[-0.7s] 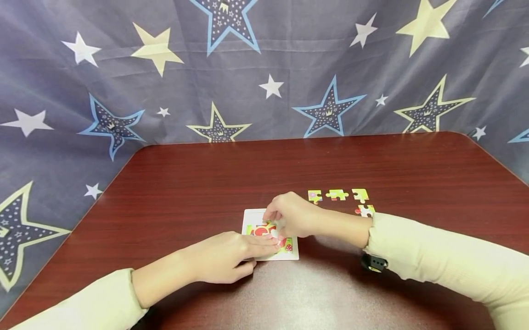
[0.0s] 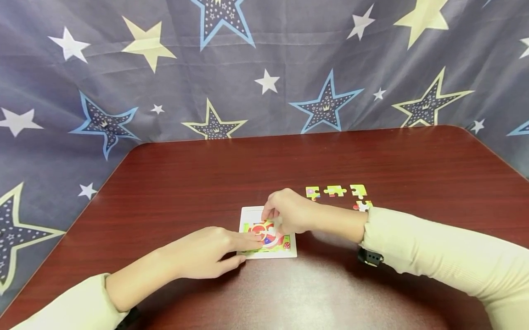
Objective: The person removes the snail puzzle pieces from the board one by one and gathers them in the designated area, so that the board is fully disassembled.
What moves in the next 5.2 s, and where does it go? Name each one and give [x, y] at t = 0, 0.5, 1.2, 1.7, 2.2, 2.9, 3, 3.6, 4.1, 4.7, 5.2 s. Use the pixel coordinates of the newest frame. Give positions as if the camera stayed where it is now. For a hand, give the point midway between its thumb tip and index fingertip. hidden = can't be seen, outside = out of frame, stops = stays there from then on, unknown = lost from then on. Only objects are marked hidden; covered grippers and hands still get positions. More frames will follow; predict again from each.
red multicolored puzzle piece with purple tab: [269, 229] [269, 228] [266, 228] [267, 227] [275, 227] [325, 212] [336, 211] [342, 209] stops
right hand: [267, 226] [267, 227] [261, 221] [258, 223] [270, 221] [316, 205] [325, 204] [335, 200] [336, 208] [329, 199] [291, 211]

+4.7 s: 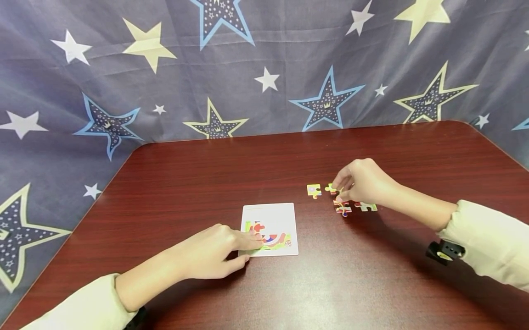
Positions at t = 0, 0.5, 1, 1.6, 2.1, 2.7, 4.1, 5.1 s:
green-edged puzzle piece with red patch: [255, 226] [255, 226] [255, 226] [255, 226] [255, 226] [255, 228] [255, 225] [267, 214]
right hand: [329, 197] [292, 208] [269, 226] [259, 233] [259, 233] [259, 234] [249, 224] [261, 210]

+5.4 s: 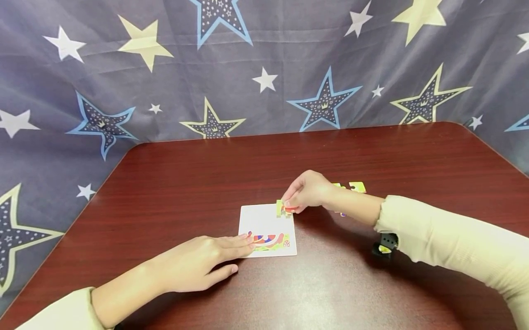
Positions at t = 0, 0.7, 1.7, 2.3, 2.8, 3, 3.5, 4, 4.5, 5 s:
green-edged puzzle piece with red patch: [285, 209] [317, 208] [317, 208] stops
left hand: [243, 256] [242, 255] [242, 256] [243, 255] [243, 255] [246, 253] [261, 257] stops
right hand: [279, 205] [313, 202] [311, 205] [289, 218] [274, 240] stops

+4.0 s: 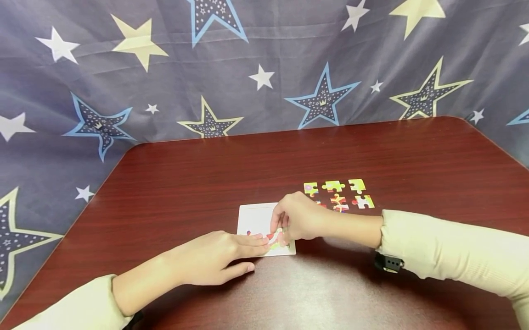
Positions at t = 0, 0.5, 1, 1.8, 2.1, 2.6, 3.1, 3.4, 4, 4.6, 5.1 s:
green corner puzzle piece with pink stripe: [279, 239] [280, 239] [279, 239] [301, 238] [329, 235] [368, 231] [376, 227] [375, 227] stops
right hand: [273, 238] [273, 235] [273, 237] [292, 231] [317, 227] [355, 224] [363, 218] [364, 225] [362, 219] [317, 206] [271, 238]

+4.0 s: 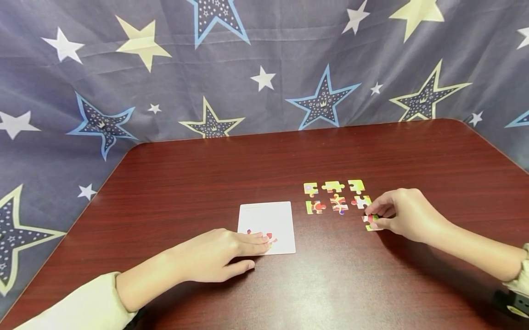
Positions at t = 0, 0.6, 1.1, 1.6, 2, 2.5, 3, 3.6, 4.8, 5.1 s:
puzzle piece with blue and red stripes: [270, 240] [270, 240] [270, 240] [270, 240] [265, 241] [264, 241] [262, 240] [262, 241] [316, 226] [334, 226]
left hand: [258, 254] [257, 255] [258, 254] [259, 254] [246, 253] stops
right hand: [361, 219] [317, 206] [272, 237] [270, 242] [270, 241] [269, 241] [264, 236] [262, 237] [311, 223] [329, 222]

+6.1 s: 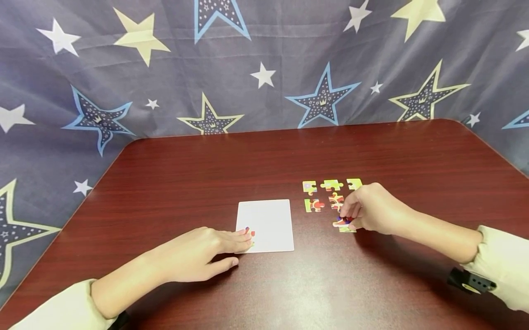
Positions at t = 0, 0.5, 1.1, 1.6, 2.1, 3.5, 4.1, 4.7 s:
right hand: [341, 224] [340, 221] [307, 217] [262, 239] [258, 243] [249, 240] [249, 230] [244, 232]

